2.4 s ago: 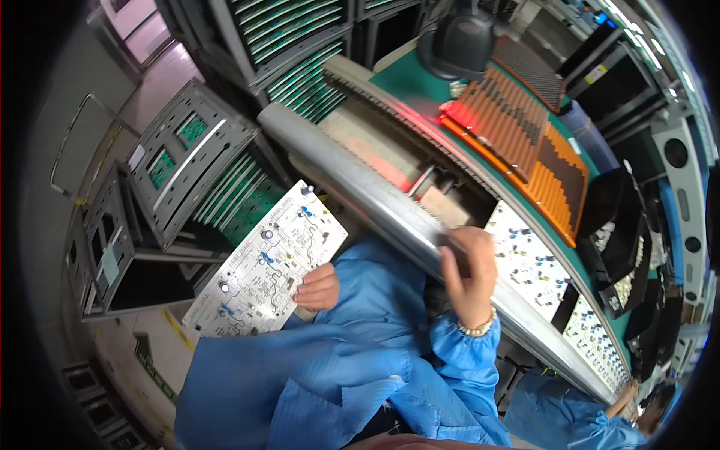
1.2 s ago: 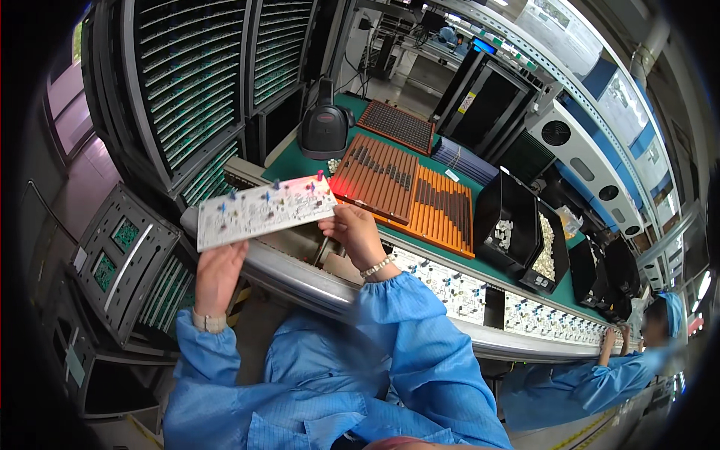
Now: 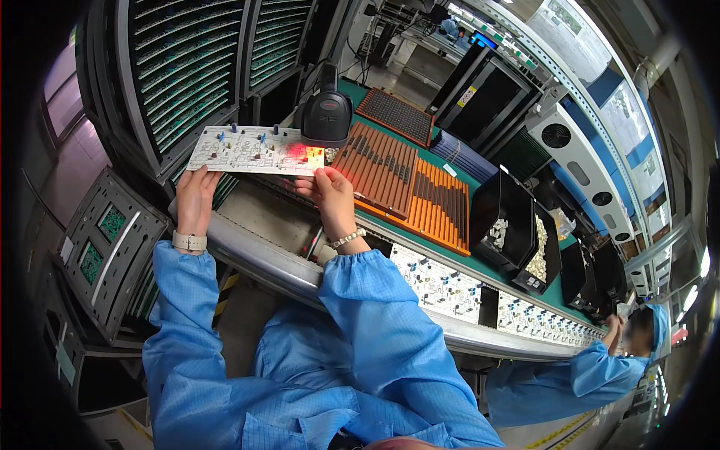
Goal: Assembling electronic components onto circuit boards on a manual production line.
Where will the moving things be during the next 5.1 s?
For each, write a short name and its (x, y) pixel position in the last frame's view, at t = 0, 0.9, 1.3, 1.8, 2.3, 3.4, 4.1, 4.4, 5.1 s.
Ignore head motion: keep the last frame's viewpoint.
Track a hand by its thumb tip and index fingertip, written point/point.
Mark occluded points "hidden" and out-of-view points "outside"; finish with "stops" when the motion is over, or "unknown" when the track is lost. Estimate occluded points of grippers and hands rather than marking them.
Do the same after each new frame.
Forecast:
white circuit board: (257, 151) (302, 155) (311, 153) (343, 161) (352, 161) (299, 230) (325, 246) (332, 252) (332, 252)
left hand: (201, 166)/(206, 155) (245, 159)/(252, 151) (256, 157)/(262, 149) (292, 163)/(296, 151) (299, 162)/(304, 153) (249, 209)/(239, 203) (286, 207)/(277, 204) (322, 177)/(322, 172) (307, 171)/(310, 163)
right hand: (319, 166)/(309, 168) (371, 172)/(358, 172) (384, 172)/(372, 171) (418, 180)/(403, 180) (427, 182)/(412, 180) (347, 272)/(359, 280) (455, 249)/(459, 241) (454, 243)/(454, 238) (515, 216)/(514, 212)

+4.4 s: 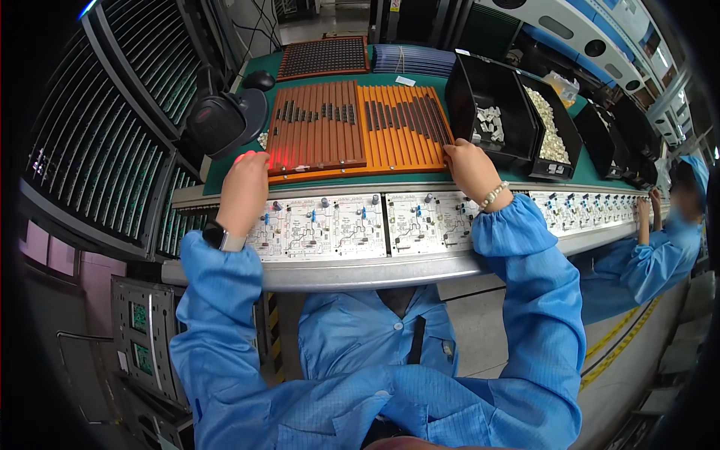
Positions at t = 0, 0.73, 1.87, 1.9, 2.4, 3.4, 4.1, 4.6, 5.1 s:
left hand: (268, 168)/(266, 163) (260, 166)/(260, 157) (247, 162)/(247, 157) (247, 162)/(247, 157) (241, 160)/(245, 159) (268, 159)/(266, 160) (330, 137)/(344, 122) (343, 138)/(343, 137) (338, 231)/(341, 224)
right hand: (449, 159)/(448, 153) (503, 101)/(500, 97) (477, 116)/(471, 107) (465, 126)/(458, 117) (360, 244)/(354, 238) (455, 147)/(451, 140) (449, 166)/(446, 160) (443, 158)/(443, 159) (397, 207)/(399, 201)

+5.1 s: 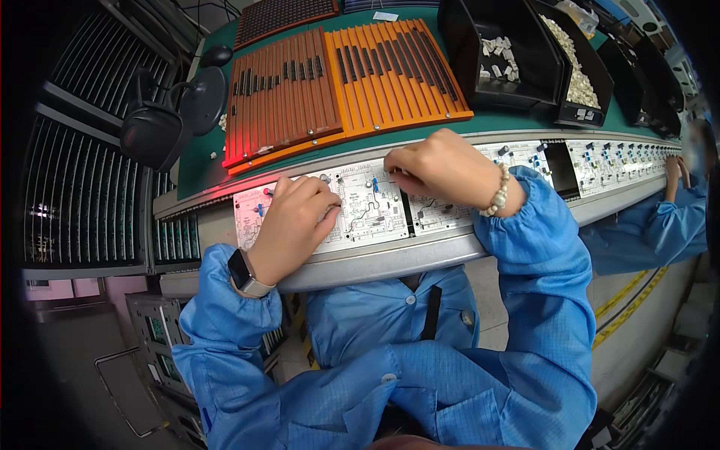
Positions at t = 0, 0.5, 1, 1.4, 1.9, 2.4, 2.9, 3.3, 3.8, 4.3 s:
small black chip: (394, 170) (389, 181) (391, 151) (390, 148) (390, 146) (391, 144) (389, 147) (384, 181) (370, 211) (366, 226)
left hand: (332, 214)/(334, 205) (335, 219)/(338, 208) (383, 201)/(383, 193) (382, 198)/(381, 197) (384, 199)/(382, 201) (384, 202)/(386, 193) (382, 215)/(392, 197) (291, 92)/(297, 81) (305, 109)/(305, 105) (309, 111)/(308, 109)
right hand: (401, 173)/(403, 165) (397, 186)/(399, 176) (396, 160)/(398, 145) (396, 156)/(401, 142) (396, 155)/(400, 140) (396, 152)/(398, 137) (397, 153)/(396, 140) (393, 181)/(391, 171) (382, 213)/(376, 203) (374, 226)/(373, 219)

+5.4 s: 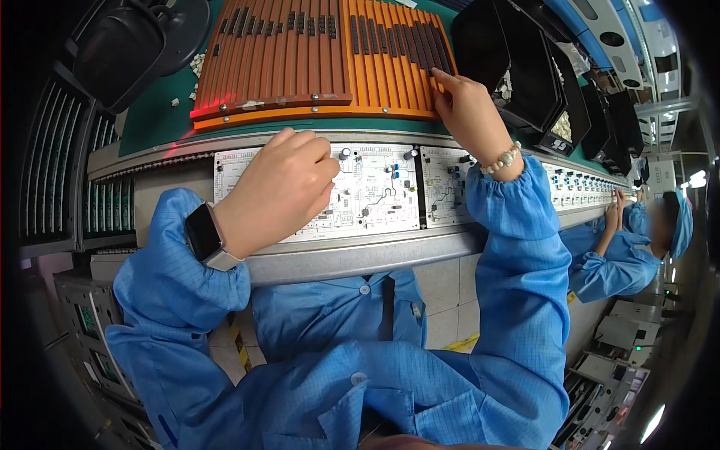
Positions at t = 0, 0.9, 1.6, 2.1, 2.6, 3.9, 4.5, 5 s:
left hand: (323, 187)/(323, 179) (336, 192)/(335, 185) (331, 193)/(334, 186) (322, 66)/(329, 53) (296, 50)/(305, 37) (297, 79)/(296, 76) (255, 209)/(256, 195) (259, 208)/(262, 194)
right hand: (440, 92)/(435, 70) (438, 94)/(437, 90) (432, 94)/(433, 91) (439, 101)/(437, 99) (445, 103)/(445, 94) (328, 216)/(331, 213) (409, 100)/(402, 74) (420, 79)/(416, 63)

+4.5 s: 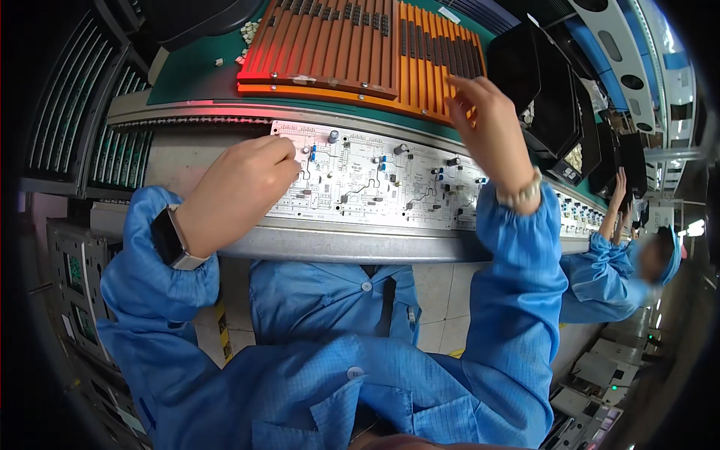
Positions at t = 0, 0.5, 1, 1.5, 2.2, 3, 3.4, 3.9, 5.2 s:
left hand: (285, 181)/(289, 168) (289, 181)/(295, 169) (323, 174)/(324, 167) (324, 174)/(323, 168) (323, 174)/(324, 167) (326, 173)/(327, 169) (328, 189)/(326, 179) (210, 66)/(207, 65) (223, 45)/(226, 38)
right hand: (444, 107)/(442, 84) (453, 91)/(452, 76) (456, 89)/(454, 82) (454, 90)/(453, 81) (453, 88)/(453, 83) (452, 88)/(452, 83) (452, 92)/(452, 85) (458, 93)/(458, 86) (313, 196)/(314, 189)

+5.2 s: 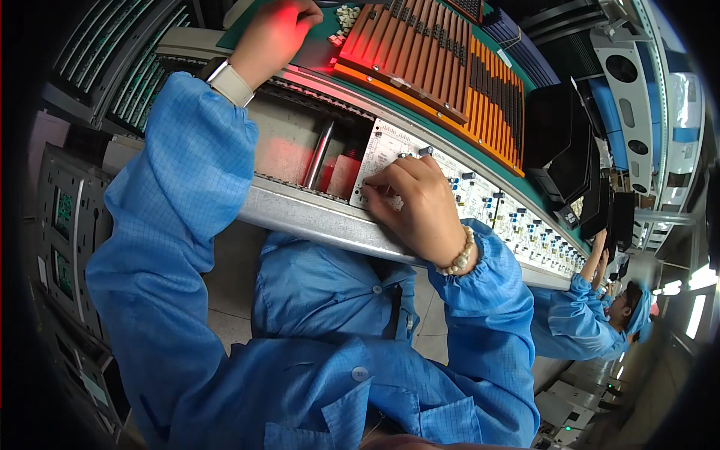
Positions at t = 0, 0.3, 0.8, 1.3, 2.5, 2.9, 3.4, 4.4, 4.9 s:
small white connector: hidden hidden hidden hidden hidden hidden (538, 142) (492, 215) (455, 228)
left hand: (310, 18)/(311, 13) (309, 18)/(311, 15) (308, 20)/(310, 15) (304, 26)/(303, 18) (455, 195)/(458, 189) (458, 195)/(457, 188) (460, 196)/(459, 190) (383, 23)/(391, 15) (385, 25)/(392, 17)
right hand: (373, 193)/(377, 186) (373, 188)/(379, 184) (396, 209)/(389, 192) (558, 158)/(564, 154) (540, 147)/(535, 146) (548, 149)/(543, 147) (546, 147)/(540, 145) (495, 217)/(496, 209) (459, 234)/(463, 225)

